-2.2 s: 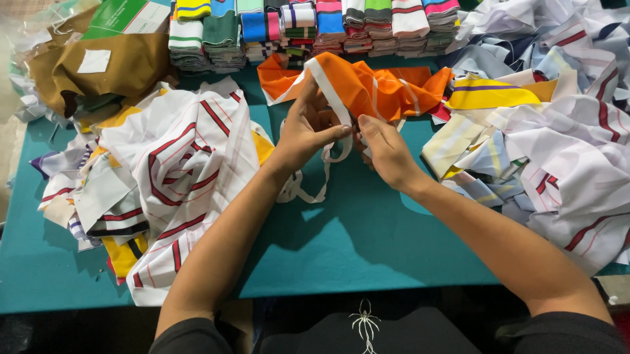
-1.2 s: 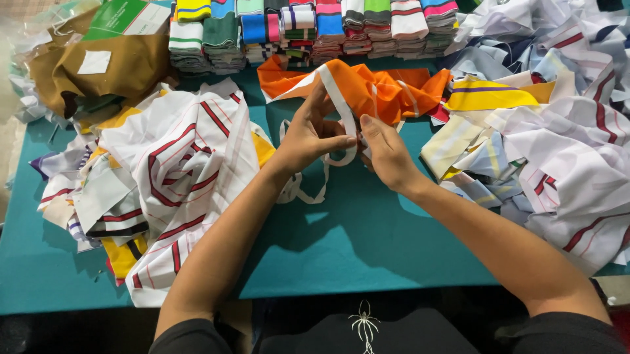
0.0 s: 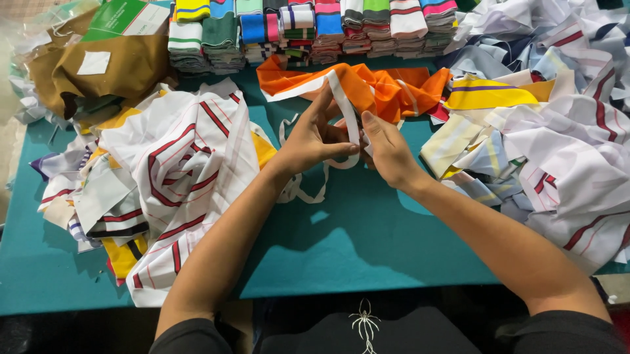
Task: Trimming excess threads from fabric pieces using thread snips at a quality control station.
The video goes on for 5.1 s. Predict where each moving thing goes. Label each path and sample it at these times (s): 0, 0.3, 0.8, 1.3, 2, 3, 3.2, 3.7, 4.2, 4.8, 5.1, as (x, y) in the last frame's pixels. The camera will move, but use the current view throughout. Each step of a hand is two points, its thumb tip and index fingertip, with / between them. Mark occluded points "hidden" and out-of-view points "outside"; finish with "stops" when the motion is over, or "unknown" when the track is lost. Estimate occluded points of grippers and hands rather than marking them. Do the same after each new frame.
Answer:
orange fabric with white stripes and trim: (364, 90) (365, 91) (366, 91) (367, 90) (361, 90) (343, 107) (341, 110) (352, 101) (364, 103) (366, 88) (362, 99)
thread snips: (365, 144) (365, 144) (368, 145) (370, 144) (367, 137) (391, 84) (395, 81) (418, 63) (446, 47) (456, 31) (409, 91)
left hand: (361, 152)/(338, 65) (358, 151)/(337, 66) (362, 156)/(342, 71) (359, 160)/(344, 77) (355, 147)/(348, 84) (321, 111)/(315, 113) (306, 100)/(305, 115) (301, 104)/(302, 111) (289, 96)/(290, 116) (274, 76)/(274, 71) (323, 115)/(297, 126)
right hand: (363, 101)/(361, 146) (364, 106)/(363, 149) (364, 103)/(362, 147) (372, 112)/(346, 143) (365, 99)/(361, 140) (370, 100)/(370, 89) (381, 85)/(387, 74) (394, 79)/(411, 44) (421, 42)/(428, 38) (443, 43)/(445, 20) (393, 114)/(394, 97)

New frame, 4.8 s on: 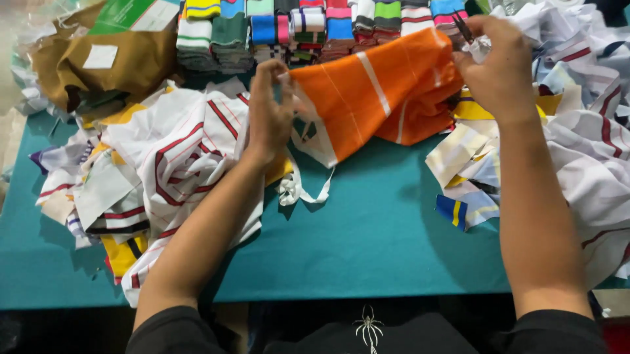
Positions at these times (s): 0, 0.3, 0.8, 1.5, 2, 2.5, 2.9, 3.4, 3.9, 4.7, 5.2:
orange fabric with white stripes and trim: (379, 93) (374, 104) (377, 103) (377, 99) (375, 104) (393, 89) (393, 89) (394, 91) stops
thread snips: (472, 41) (422, 98) (434, 93) (452, 73) (418, 75) (374, 108) (371, 117) (363, 121) (365, 124) (367, 130) (371, 129)
left hand: (288, 77)/(287, 72) (334, 119)/(307, 129) (340, 124)/(322, 127) (323, 105)/(329, 114) (326, 106)/(330, 101) (352, 99)/(347, 94) (343, 95)/(339, 83) (340, 97)/(335, 66) (352, 109)/(349, 76) (359, 116)/(351, 82) (360, 116)/(354, 85)
right hand: (458, 52)/(462, 29) (404, 121)/(406, 104) (411, 109)/(422, 106) (445, 82)/(448, 63) (402, 78)/(404, 76) (387, 94)/(376, 130) (376, 103)/(364, 125) (371, 108)/(372, 142) (375, 109)/(373, 144) (370, 110)/(368, 146) (372, 102)/(375, 143)

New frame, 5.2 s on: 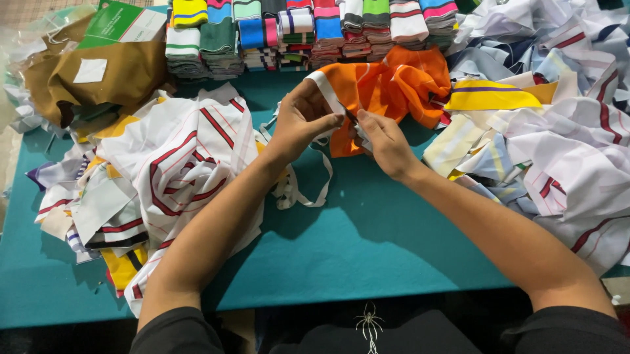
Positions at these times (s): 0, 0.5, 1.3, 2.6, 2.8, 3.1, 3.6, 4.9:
orange fabric with white stripes and trim: (383, 92) (382, 90) (386, 90) (384, 90) (384, 89) (381, 89) (384, 89) (370, 89)
thread snips: (359, 129) (358, 128) (361, 131) (363, 131) (365, 132) (366, 132) (366, 137) (388, 105)
left hand: (347, 116)/(339, 85) (346, 115)/(337, 81) (356, 126)/(348, 90) (353, 133)/(354, 99) (354, 137)/(356, 105) (355, 137)/(358, 107) (359, 138)/(357, 113) (348, 123)/(336, 96)
right hand: (359, 102)/(365, 142) (361, 106)/(361, 142) (366, 103)/(367, 142) (370, 105)/(359, 137) (372, 103)/(364, 137) (371, 103)/(369, 140) (366, 106)/(367, 141) (371, 107)/(392, 99)

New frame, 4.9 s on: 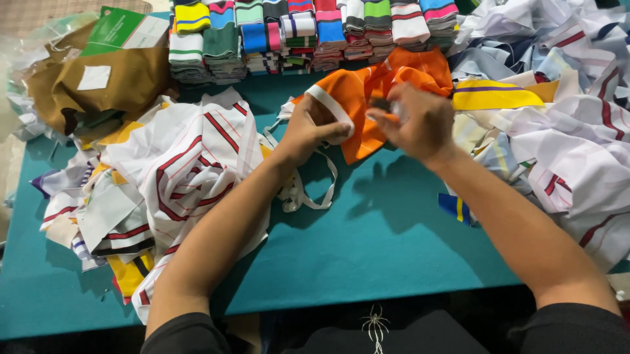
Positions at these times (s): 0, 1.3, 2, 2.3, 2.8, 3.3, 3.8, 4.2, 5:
orange fabric with white stripes and trim: (370, 90) (361, 98) (387, 94) (386, 86) (394, 88) (397, 78) (399, 80) (404, 86) (400, 91)
thread snips: (388, 106) (376, 143) (427, 91) (403, 97) (371, 125) (389, 101) (386, 105) (378, 123) (360, 127)
left hand: (349, 125)/(336, 98) (336, 103)/(331, 98) (333, 103)/(305, 50) (317, 91)/(328, 63) (329, 97)/(335, 71) (347, 111)/(337, 66) (328, 101)/(331, 71) (339, 106)/(346, 84) (334, 99)/(327, 60)
right hand: (371, 109)/(392, 100) (364, 140)/(366, 132) (413, 80)/(422, 67) (387, 98)/(389, 88) (361, 130)/(365, 106) (377, 99)/(376, 89) (372, 104)/(377, 94) (375, 113)/(367, 105) (370, 108)/(361, 136)

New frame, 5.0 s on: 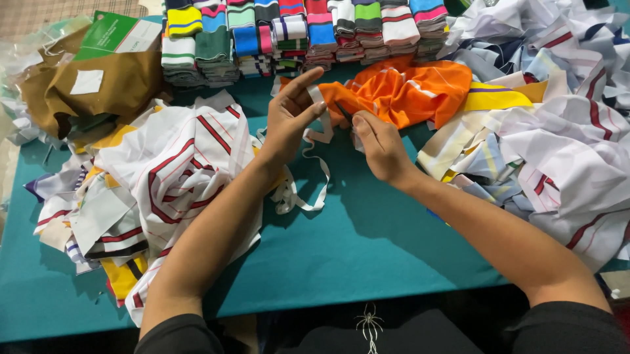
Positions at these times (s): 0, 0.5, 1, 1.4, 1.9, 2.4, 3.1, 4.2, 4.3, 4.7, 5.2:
orange fabric with white stripes and trim: (392, 94) (390, 94) (392, 94) (390, 94) (393, 94) (391, 95) (375, 94) (389, 93) stops
thread snips: (353, 130) (355, 139) (356, 143) (357, 142) (359, 144) (359, 146) (395, 95) (345, 122) (343, 122) (351, 130) (354, 134)
left hand: (326, 103)/(320, 64) (339, 118)/(325, 65) (342, 123)/(329, 67) (345, 124)/(332, 67) (345, 126)/(327, 64) (350, 143)/(343, 74) (301, 91)/(298, 63) (330, 111)/(324, 73) (330, 107)/(322, 68) (340, 122)/(332, 76) (338, 123)/(329, 71)
right hand: (362, 112)/(354, 140) (355, 121)/(358, 145) (356, 122)/(353, 139) (355, 121)/(355, 143) (356, 119)/(355, 141) (357, 111)/(364, 146) (386, 116)/(402, 93) (347, 123)/(345, 120) (347, 123)/(343, 123) (351, 120)/(340, 126) (352, 110)/(357, 143)

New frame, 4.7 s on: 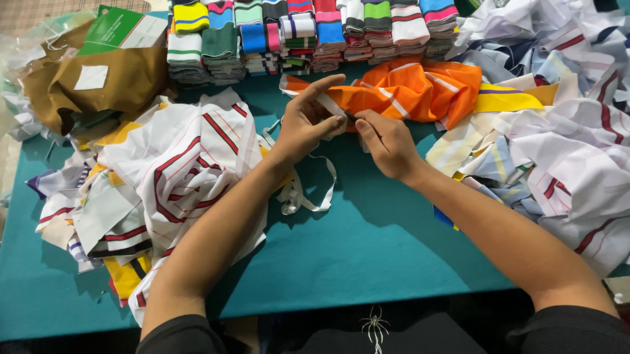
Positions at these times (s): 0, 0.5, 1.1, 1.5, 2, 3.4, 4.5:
orange fabric with white stripes and trim: (400, 93) (402, 94) (404, 93) (403, 91) (404, 94) (380, 98) (383, 99)
thread snips: (358, 130) (361, 134) (363, 134) (364, 135) (363, 138) (399, 98) (429, 65)
left hand: (348, 122)/(341, 75) (347, 123)/(339, 69) (351, 125)/(342, 68) (350, 124)/(338, 65) (357, 131)/(349, 70) (306, 86)/(314, 66) (330, 100)/(329, 70)
right hand: (359, 119)/(347, 125) (360, 110)/(364, 142) (361, 108)/(368, 142) (360, 108)/(364, 140) (362, 109)/(368, 143) (384, 99)/(395, 85) (413, 80)/(437, 63)

